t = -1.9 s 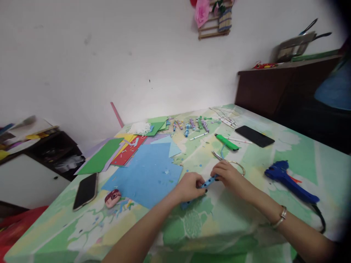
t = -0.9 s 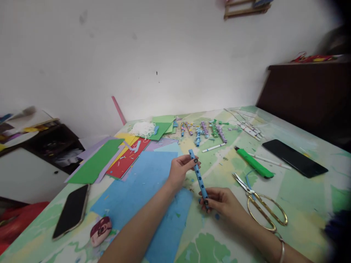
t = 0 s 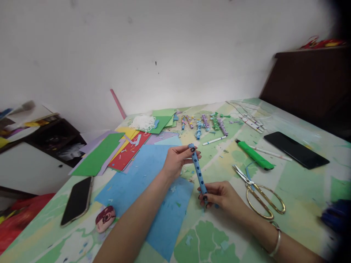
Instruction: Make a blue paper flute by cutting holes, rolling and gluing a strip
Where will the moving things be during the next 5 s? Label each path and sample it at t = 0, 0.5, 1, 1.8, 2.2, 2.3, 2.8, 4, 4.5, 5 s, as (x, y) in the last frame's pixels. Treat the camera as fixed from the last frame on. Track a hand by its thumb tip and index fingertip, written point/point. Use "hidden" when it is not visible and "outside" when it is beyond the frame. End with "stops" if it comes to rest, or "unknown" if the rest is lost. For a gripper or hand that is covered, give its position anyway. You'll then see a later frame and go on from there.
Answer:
left hand: (195, 149)/(196, 148) (195, 149)/(196, 149) (191, 145)/(195, 149) (199, 152)/(198, 151) (201, 154)/(200, 154) (201, 154)/(199, 155) (197, 149)/(197, 150) (206, 159)/(205, 154) (206, 158)/(205, 155) (215, 165)/(211, 157)
right hand: (202, 198)/(195, 195) (201, 197)/(197, 198) (201, 198)/(196, 197) (200, 198)/(195, 194) (201, 198)/(195, 193) (201, 198)/(195, 194) (201, 199)/(194, 193) (205, 189)/(200, 190) (206, 190)/(202, 192) (234, 183)/(231, 177)

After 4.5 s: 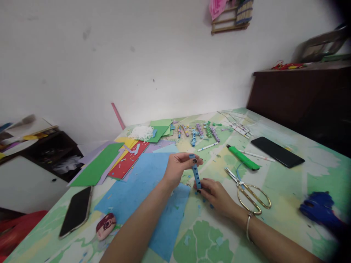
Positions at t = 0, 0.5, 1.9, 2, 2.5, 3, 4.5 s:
blue paper flute with holes: (196, 173) (192, 170) (211, 178) (211, 179) (212, 181) (211, 177) (203, 205)
gold-handled scissors: (246, 190) (246, 190) (242, 190) (242, 191) (245, 192) (243, 191) (249, 203)
left hand: (198, 159)/(198, 157) (205, 164)/(202, 158) (214, 178)/(218, 187) (213, 179)/(218, 187) (213, 180)/(219, 189) (214, 178)/(225, 180) (215, 195)/(231, 213)
right hand: (201, 190)/(198, 193) (225, 182)/(223, 177) (222, 202)/(242, 196) (224, 207)/(241, 196) (228, 206)/(252, 206) (228, 205)/(249, 200) (234, 222)/(256, 212)

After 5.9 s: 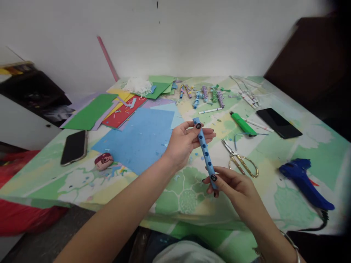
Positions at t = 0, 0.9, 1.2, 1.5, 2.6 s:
blue paper flute with holes: (206, 153) (208, 149) (204, 147) (203, 146) (207, 149)
left hand: (203, 125)/(202, 125) (220, 144)/(209, 136) (216, 141)/(206, 137) (212, 131)/(208, 132) (221, 137)/(213, 131)
right hand: (214, 176)/(206, 169) (211, 168)/(202, 168) (208, 167)/(199, 165) (206, 168)/(199, 164) (209, 168)/(200, 166)

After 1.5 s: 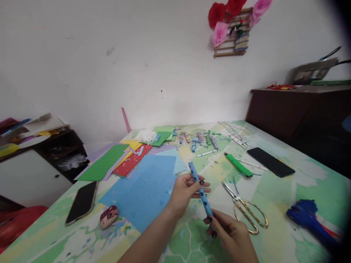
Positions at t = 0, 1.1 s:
left hand: (204, 180)/(203, 180) (212, 185)/(207, 179)

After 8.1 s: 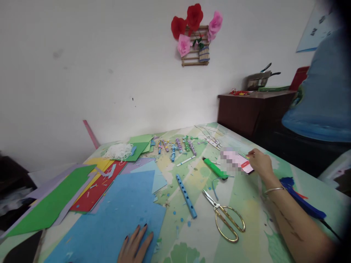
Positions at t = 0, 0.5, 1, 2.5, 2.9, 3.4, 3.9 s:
large blue paper sheet: (122, 216) (122, 216) (122, 216) (152, 206) (148, 221) (151, 222) (103, 196)

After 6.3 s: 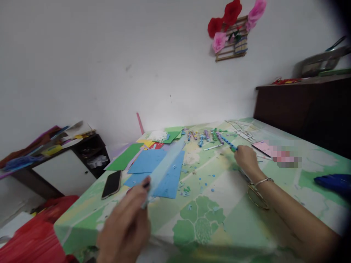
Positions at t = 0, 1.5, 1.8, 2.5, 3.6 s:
blue paper flute with holes: (229, 144) (204, 149) stops
large blue paper sheet: (147, 161) hidden (157, 169) (159, 177) (180, 159)
small pale blue paper sheet: (166, 165) (171, 174) (182, 173) (171, 176) hidden
right hand: (239, 150)/(238, 152) (183, 168)/(186, 158) (192, 160)/(194, 161) (183, 163)/(183, 164) unknown

